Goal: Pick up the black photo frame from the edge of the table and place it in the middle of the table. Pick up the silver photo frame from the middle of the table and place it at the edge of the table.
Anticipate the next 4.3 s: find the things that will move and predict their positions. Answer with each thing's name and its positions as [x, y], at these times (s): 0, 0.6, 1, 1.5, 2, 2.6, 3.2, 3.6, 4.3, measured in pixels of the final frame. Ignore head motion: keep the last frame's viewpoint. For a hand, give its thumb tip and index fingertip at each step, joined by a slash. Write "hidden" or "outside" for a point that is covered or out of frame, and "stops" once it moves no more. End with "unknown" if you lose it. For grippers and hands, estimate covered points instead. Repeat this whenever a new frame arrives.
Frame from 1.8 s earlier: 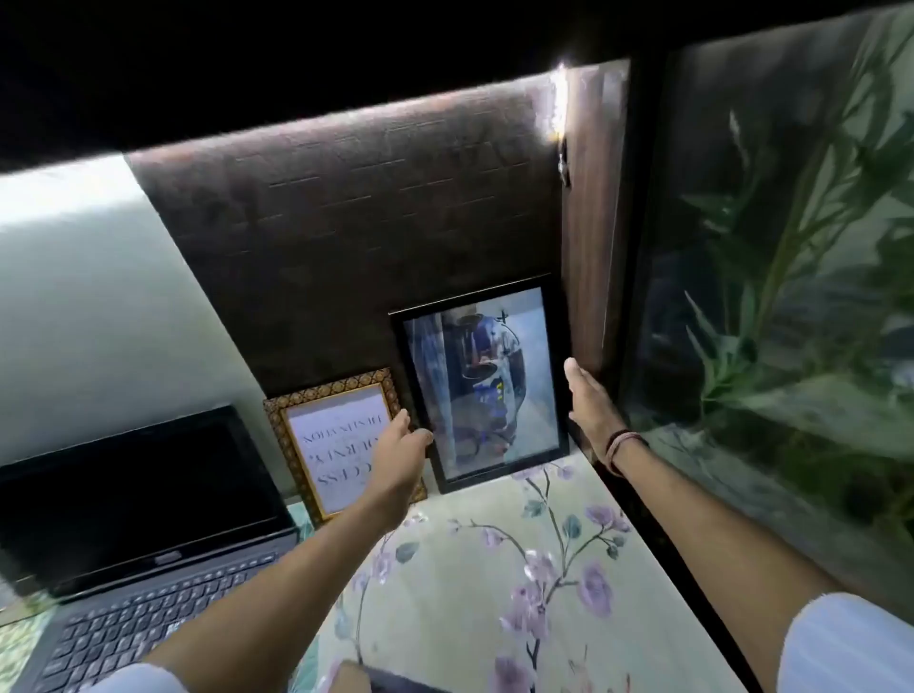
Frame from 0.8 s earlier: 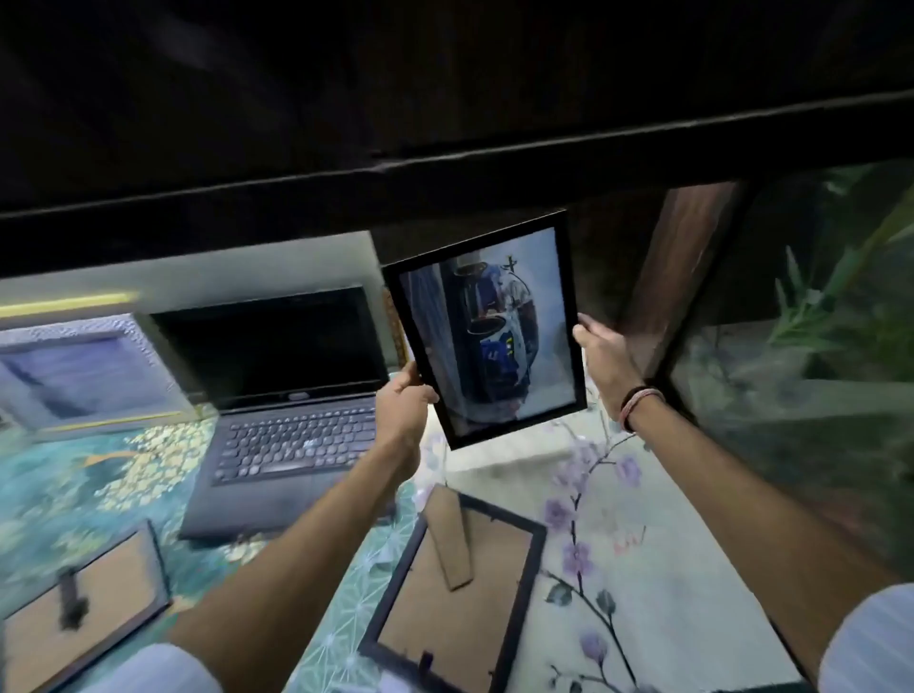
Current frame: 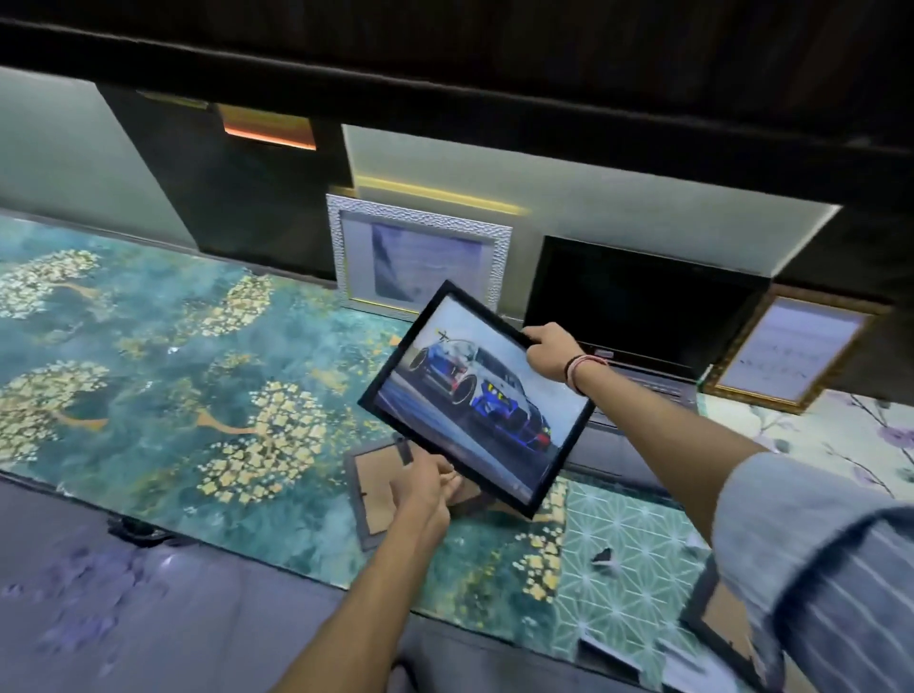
black frame with car photo: [478, 396] [442, 405] [449, 412] [454, 398] stops
silver photo frame: [418, 263] [418, 263] [418, 263] [421, 267] [419, 269] [482, 293] [843, 407] outside outside
left hand: [445, 467]/[446, 465] [425, 464]/[426, 452] [405, 465]/[416, 463] [353, 274]/[340, 257] [338, 275]/[352, 256] [368, 293]/[384, 293] [716, 481]/[724, 471] [892, 406]/[902, 410] [888, 358]/[899, 351]
right hand: [540, 356]/[522, 358] [470, 353]/[466, 359] [470, 358]/[466, 352] [494, 296]/[490, 280] [494, 297]/[500, 276] [594, 306]/[574, 289] outside outside outside

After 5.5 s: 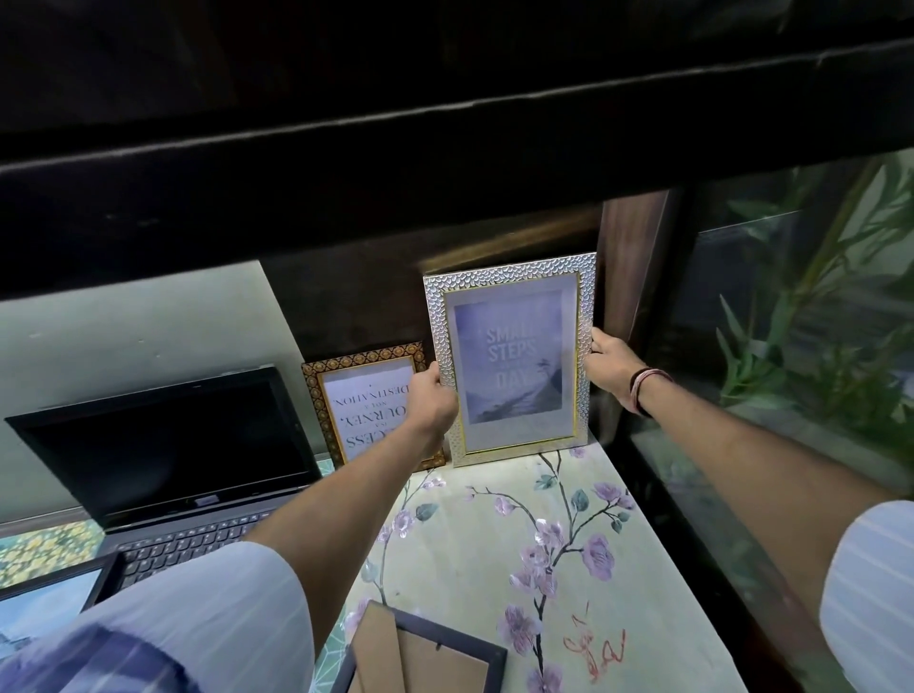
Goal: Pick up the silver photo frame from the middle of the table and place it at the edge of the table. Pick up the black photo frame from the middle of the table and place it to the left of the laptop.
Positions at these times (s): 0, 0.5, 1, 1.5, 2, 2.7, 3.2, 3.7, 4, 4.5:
black frame with car photo: [50, 600] [50, 600] [50, 600] [50, 600] [4, 685] outside [6, 499] outside outside outside
silver photo frame: [513, 359] [510, 357] [514, 394] stops
left hand: [446, 394]/[461, 371] [443, 398]/[441, 369] [394, 476]/[396, 429] [79, 633]/[111, 604] outside outside outside outside outside outside
right hand: [583, 367]/[582, 336] [580, 371]/[588, 331] [475, 463]/[473, 453] [206, 606]/[190, 601] [90, 634]/[51, 653] [50, 521]/[53, 505] [45, 513]/[85, 473] outside/[66, 497] [1, 558]/[62, 525] [38, 535]/[73, 510]

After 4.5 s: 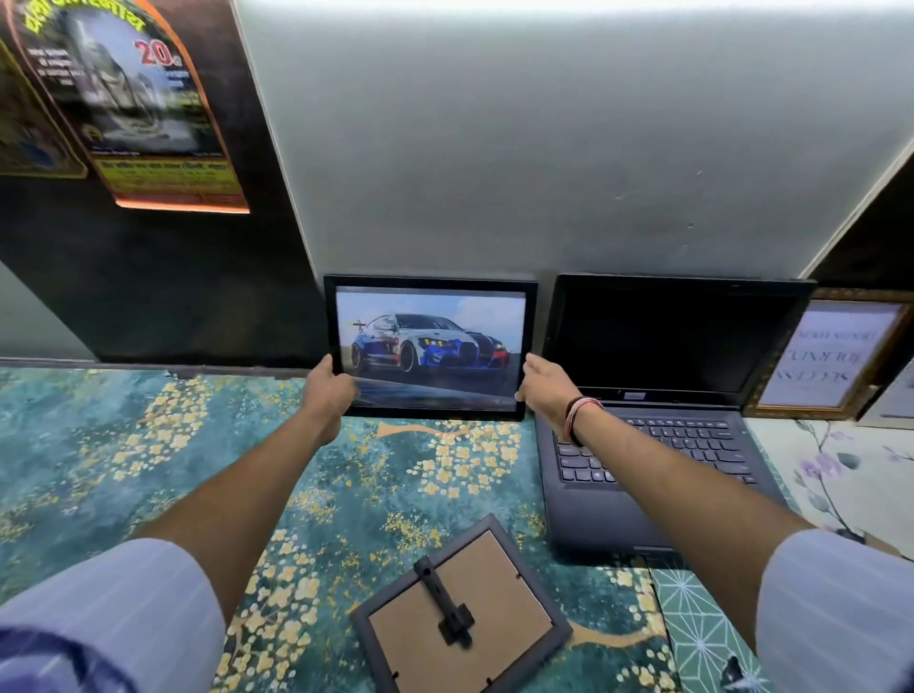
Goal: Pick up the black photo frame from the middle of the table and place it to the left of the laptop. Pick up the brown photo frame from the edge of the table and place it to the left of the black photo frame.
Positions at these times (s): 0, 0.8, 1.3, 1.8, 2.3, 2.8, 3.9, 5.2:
ornate brown Success frame: [828, 354] [828, 354] [828, 354] [828, 354] [823, 351] [788, 350] [714, 412] [281, 357]
left hand: [349, 397]/[326, 363] [355, 404]/[328, 367] [410, 420]/[388, 387] [680, 478]/[662, 435] [854, 429]/[862, 402] [831, 406]/[808, 372] [716, 477]/[726, 477] [261, 440]/[253, 421]
right hand: [528, 388]/[524, 373] [519, 401]/[527, 366] [544, 415]/[544, 389] [782, 438]/[766, 419] outside [910, 393]/[900, 357] [871, 418]/[855, 375] [245, 292]/[234, 287]

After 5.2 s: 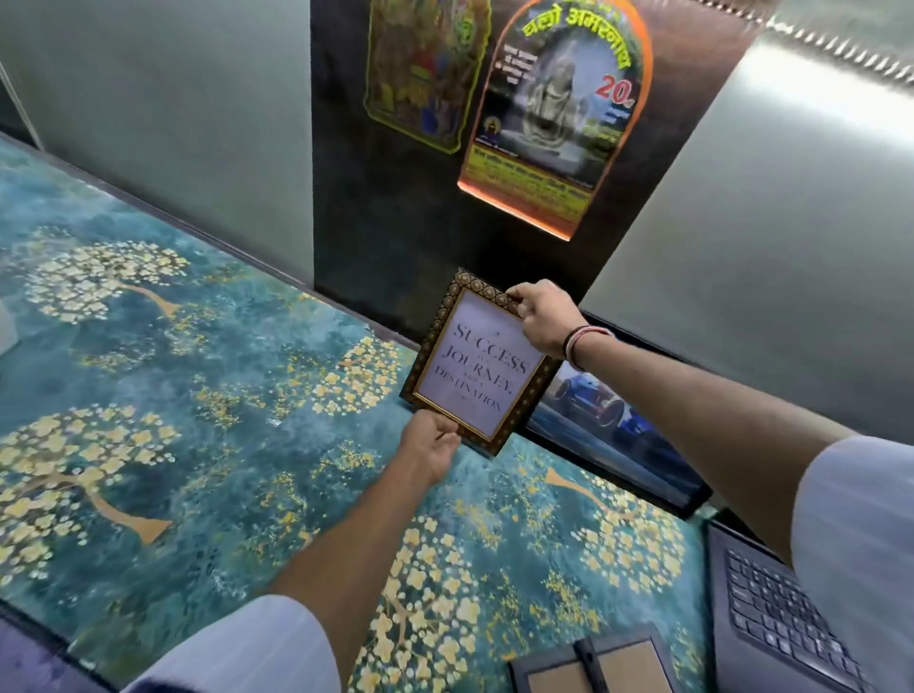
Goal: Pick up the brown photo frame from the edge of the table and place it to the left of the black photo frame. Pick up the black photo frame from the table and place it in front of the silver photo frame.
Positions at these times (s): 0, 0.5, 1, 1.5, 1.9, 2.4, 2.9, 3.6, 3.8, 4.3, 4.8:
ornate brown Success frame: [481, 361] [480, 339] [480, 337] [476, 338] [481, 338] [469, 344] stops
left hand: [454, 438]/[452, 416] [466, 409]/[466, 392] [471, 411]/[464, 390] [475, 405]/[465, 393] [490, 430]/[490, 417] [667, 580]/[682, 564] outside outside outside outside outside
right hand: [526, 307]/[507, 294] [534, 323]/[516, 276] [536, 334]/[525, 276] [543, 344]/[527, 285] [557, 383]/[555, 325] [743, 601]/[725, 562] outside outside outside outside outside

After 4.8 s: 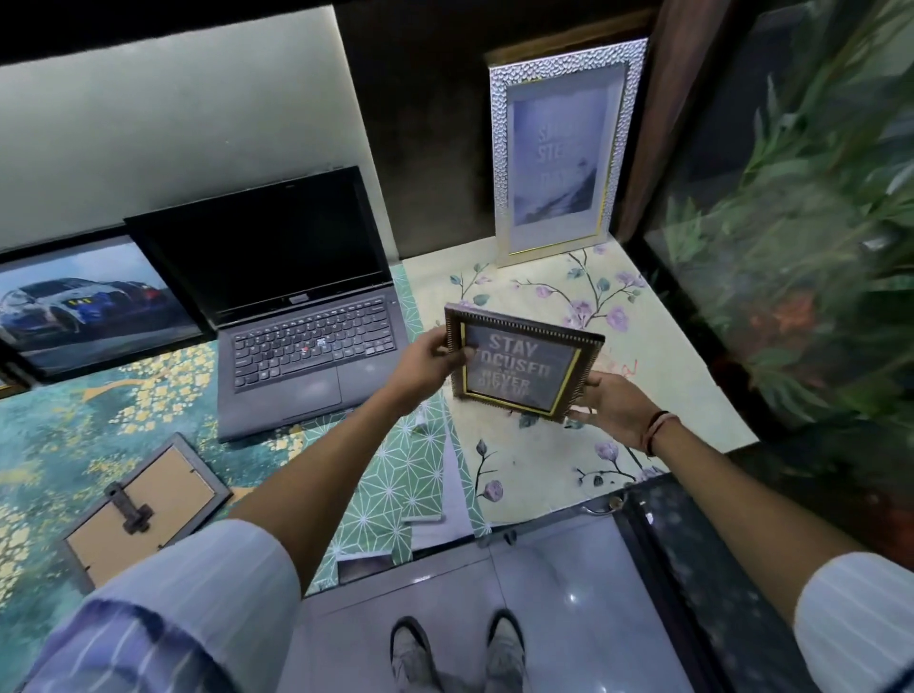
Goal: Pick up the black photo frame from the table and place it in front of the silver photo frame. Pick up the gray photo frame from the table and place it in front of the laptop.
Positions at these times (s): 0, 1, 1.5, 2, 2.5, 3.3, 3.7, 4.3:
small gray photo frame: [140, 514] [140, 514] [140, 514] [140, 514] [162, 513] [178, 516] [177, 519] [118, 481]
left hand: [467, 356]/[467, 348] [461, 365]/[489, 353] [447, 411]/[459, 394] [346, 460]/[355, 438] [84, 576]/[76, 553] [99, 508]/[96, 482] [98, 507]/[90, 516] outside/[27, 524]
right hand: [572, 391]/[553, 389] [572, 383]/[557, 372] [569, 415]/[563, 391] [441, 462]/[436, 457] [217, 502]/[214, 499] [217, 520]/[227, 497] [229, 515]/[200, 476] [122, 440]/[140, 437]

